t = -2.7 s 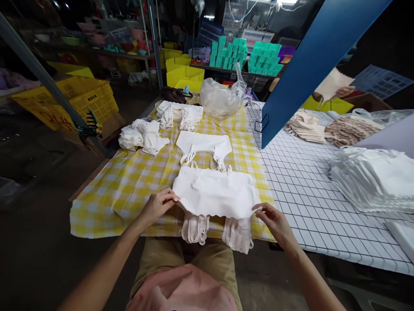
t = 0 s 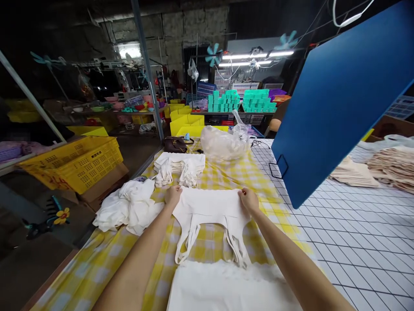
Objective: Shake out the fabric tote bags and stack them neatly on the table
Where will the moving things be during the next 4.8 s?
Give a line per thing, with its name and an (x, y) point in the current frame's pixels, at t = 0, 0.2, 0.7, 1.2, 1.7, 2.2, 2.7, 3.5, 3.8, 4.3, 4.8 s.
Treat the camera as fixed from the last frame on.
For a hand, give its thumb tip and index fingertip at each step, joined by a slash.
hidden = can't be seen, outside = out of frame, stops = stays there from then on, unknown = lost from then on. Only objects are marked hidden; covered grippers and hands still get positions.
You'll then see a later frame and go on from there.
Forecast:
white strapped fabric bag: (230, 289) (230, 289) (230, 289) (230, 289) (230, 289) (230, 289) (230, 289) (236, 305) (239, 302) (237, 301) (238, 308)
left hand: (181, 190)/(181, 189) (182, 190)/(182, 188) (182, 190)/(183, 187) (195, 198)/(195, 191) (200, 226)/(200, 208) outside outside outside outside outside/(204, 310) outside
right hand: (240, 192)/(239, 195) (240, 192)/(239, 195) (239, 191)/(240, 193) (233, 198)/(231, 189) (245, 230)/(239, 220) outside outside outside outside outside outside

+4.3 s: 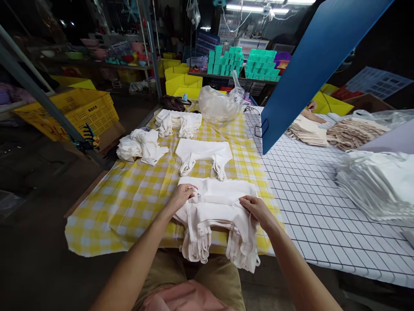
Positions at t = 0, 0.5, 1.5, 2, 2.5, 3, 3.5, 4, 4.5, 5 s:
white strapped fabric bag: (217, 199) (216, 199) (218, 201) (217, 203) (218, 205) (219, 204) (216, 202) (215, 201) (221, 197) (231, 151)
left hand: (193, 192)/(198, 191) (190, 192)/(194, 192) (190, 201)/(190, 207) (188, 241)/(193, 255) (184, 251)/(188, 259) (176, 192)/(174, 186) (184, 186)/(182, 180) (184, 185)/(183, 184) (188, 175)/(186, 179) (184, 143)/(180, 145)
right hand: (238, 199)/(240, 206) (239, 198)/(240, 207) (245, 206)/(242, 206) (259, 250)/(255, 256) (270, 265)/(261, 266) (267, 205)/(266, 207) (253, 192)/(250, 192) (248, 191)/(247, 193) (258, 187)/(255, 191) (287, 161)/(284, 162)

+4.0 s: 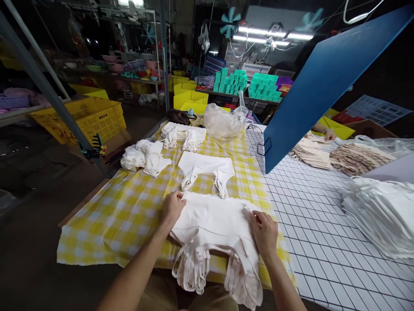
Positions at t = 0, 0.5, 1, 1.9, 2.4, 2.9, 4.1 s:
white strapped fabric bag: (215, 220) (221, 218) (235, 170) (217, 235) (219, 226) (217, 171) (209, 168)
left hand: (184, 200)/(183, 199) (190, 192)/(187, 195) (189, 161)/(185, 163) (168, 250)/(167, 254) (172, 235)/(168, 234) (173, 154)/(168, 154) (187, 152)/(186, 153)
right hand: (251, 213)/(249, 215) (261, 210)/(258, 213) (292, 187)/(288, 187) (273, 269)/(264, 267) (278, 255)/(272, 253) (268, 172)/(259, 171) (231, 159)/(230, 162)

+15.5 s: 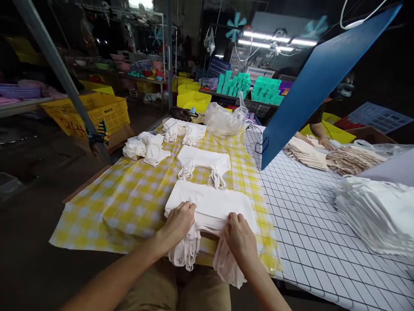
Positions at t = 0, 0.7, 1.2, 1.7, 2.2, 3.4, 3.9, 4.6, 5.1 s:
left hand: (190, 215)/(196, 213) (192, 200)/(195, 205) (191, 200)/(195, 205) (192, 199)/(195, 202) (191, 199)/(194, 201) (192, 198)/(194, 203) (191, 198)/(193, 203) (193, 199)/(191, 201) (192, 198)/(192, 200)
right hand: (231, 224)/(228, 222) (233, 211)/(232, 215) (231, 204)/(236, 215) (233, 207)/(237, 218) (242, 194)/(241, 199) (232, 181)/(230, 182) unknown

